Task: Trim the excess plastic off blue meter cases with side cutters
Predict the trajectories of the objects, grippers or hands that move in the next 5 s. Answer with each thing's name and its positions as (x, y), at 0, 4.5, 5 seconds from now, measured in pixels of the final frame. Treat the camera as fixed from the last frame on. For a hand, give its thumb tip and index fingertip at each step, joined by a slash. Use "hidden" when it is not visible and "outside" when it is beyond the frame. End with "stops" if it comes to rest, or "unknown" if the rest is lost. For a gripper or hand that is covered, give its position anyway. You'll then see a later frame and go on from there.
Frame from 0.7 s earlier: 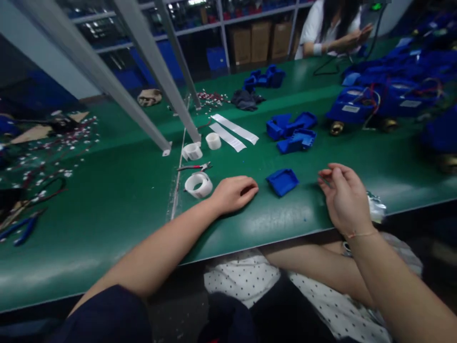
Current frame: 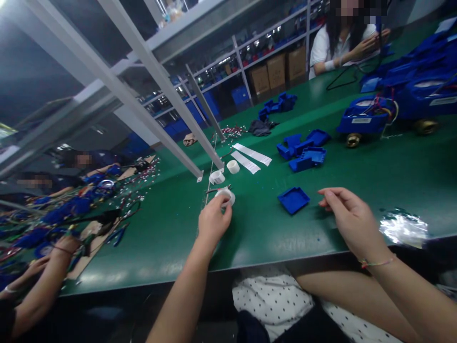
blue plastic meter case: (293, 200) (289, 203) (311, 204)
white label roll: (225, 197) (235, 175) (235, 175)
right hand: (326, 192)/(319, 193) (280, 216)/(299, 190) (302, 217)/(324, 193)

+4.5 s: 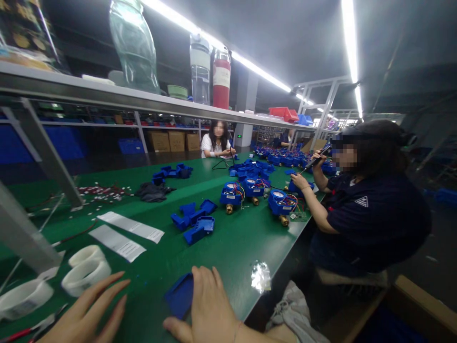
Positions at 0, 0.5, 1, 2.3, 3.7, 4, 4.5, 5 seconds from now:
red-handled side cutters: (39, 329) (39, 329) (39, 329) (39, 329) (110, 316) (117, 293) (95, 296) (104, 293)
blue plastic meter case: (181, 294) (202, 285) (207, 292) (111, 270) (172, 236) (178, 237) (172, 245) (140, 274)
right hand: (166, 328)/(191, 271) (193, 312)/(213, 267) (203, 307)/(215, 266) (97, 303)/(120, 249) (186, 220)/(164, 223) (191, 215)/(171, 224) (183, 222)/(158, 236) (118, 320)/(126, 259)

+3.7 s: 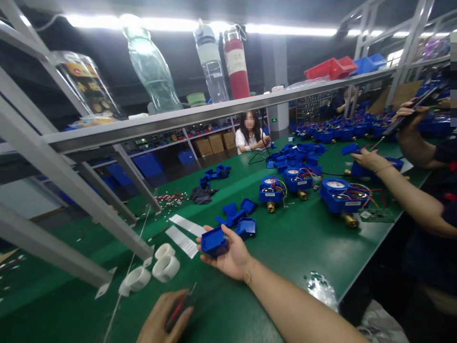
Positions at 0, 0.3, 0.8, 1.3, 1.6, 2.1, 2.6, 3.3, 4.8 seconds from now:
red-handled side cutters: (181, 305) (183, 286) (168, 289) (173, 287) (176, 289) (191, 296) (195, 295) (195, 295) (182, 286)
blue plastic meter case: (214, 242) (220, 243) (217, 249) (191, 280) (189, 272) (195, 286) (191, 296) (192, 297) (192, 272)
left hand: (187, 308)/(189, 293) (185, 283)/(190, 275) (172, 309)/(178, 284) (177, 308)/(180, 279) (174, 294)/(173, 268) (167, 318)/(173, 294) (175, 321)/(174, 299) (176, 319)/(176, 299) (154, 308)/(159, 292)
right hand: (224, 226)/(207, 229) (229, 220)/(212, 231) (223, 227)/(205, 240) (180, 319)/(179, 265) (185, 275)/(185, 253) (196, 255)/(179, 280) (191, 264)/(175, 293) (190, 265)/(174, 294) (189, 306)/(187, 259)

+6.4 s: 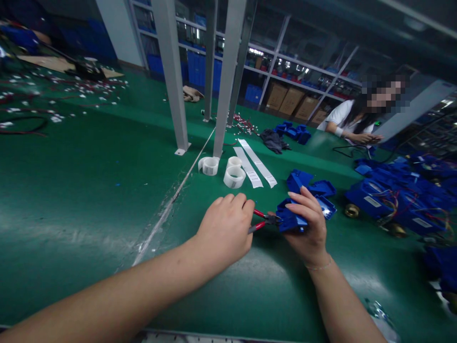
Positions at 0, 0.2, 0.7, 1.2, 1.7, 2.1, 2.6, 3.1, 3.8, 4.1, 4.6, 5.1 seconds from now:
red-handled side cutters: (264, 219) (265, 220) (264, 222) (264, 224) (263, 209) (260, 198) (265, 208) (262, 203) (259, 203) (260, 203) (260, 206) (255, 193)
blue plastic meter case: (291, 216) (291, 217) (289, 219) (288, 221) (309, 216) (286, 216) (309, 218) (297, 217) (294, 218) (295, 217) (297, 222) (284, 214)
left hand: (247, 221)/(249, 215) (248, 221)/(249, 213) (247, 223)/(248, 217) (243, 225)/(246, 223) (266, 214)/(261, 219) (257, 207)/(257, 197) (256, 215)/(260, 202) (248, 208)/(252, 195) (242, 203)/(244, 196) (241, 205)/(244, 198) (242, 205)/(243, 202) (246, 201)/(247, 189)
right hand: (279, 218)/(289, 208) (279, 218)/(289, 209) (278, 219)/(289, 209) (281, 221)/(281, 215) (281, 218)/(318, 202) (271, 234)/(277, 200) (334, 214)/(288, 202) (312, 197)/(277, 205) (310, 197)/(278, 204) (309, 198)/(279, 205) (309, 198)/(279, 206) (287, 231)/(282, 193)

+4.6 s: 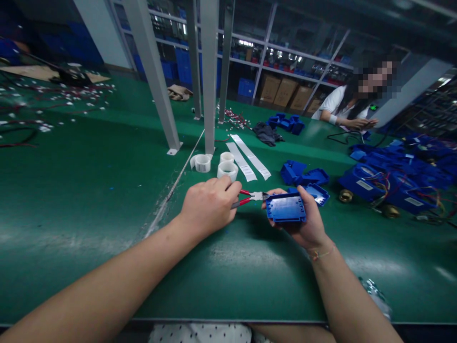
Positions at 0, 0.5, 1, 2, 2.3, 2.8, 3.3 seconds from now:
red-handled side cutters: (250, 197) (245, 185) (253, 200) (255, 199) (255, 200) (254, 201) (239, 183)
blue plastic meter case: (286, 209) (272, 203) (272, 197) stops
left hand: (231, 197)/(233, 194) (236, 193)/(236, 182) (249, 208)/(245, 208) (251, 208)/(244, 210) (250, 209)/(243, 213) (251, 207)/(241, 214) (251, 189)/(247, 193)
right hand: (296, 185)/(268, 196) (274, 218)/(270, 183) (262, 215)/(277, 183) (260, 217)/(277, 184) (259, 218)/(276, 185) (258, 217)/(276, 185) (258, 214)/(276, 183)

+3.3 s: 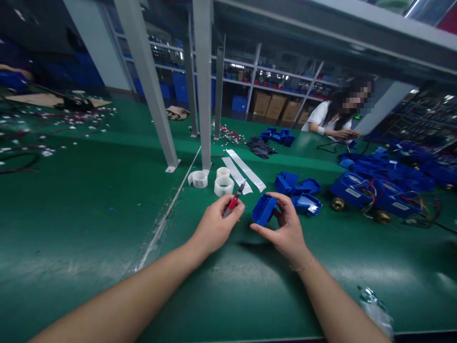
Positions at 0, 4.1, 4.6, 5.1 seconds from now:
red-handled side cutters: (235, 199) hidden hidden (235, 209)
blue plastic meter case: (265, 210) (387, 245) stops
blue plastic meter case: (308, 205) hidden hidden (271, 210)

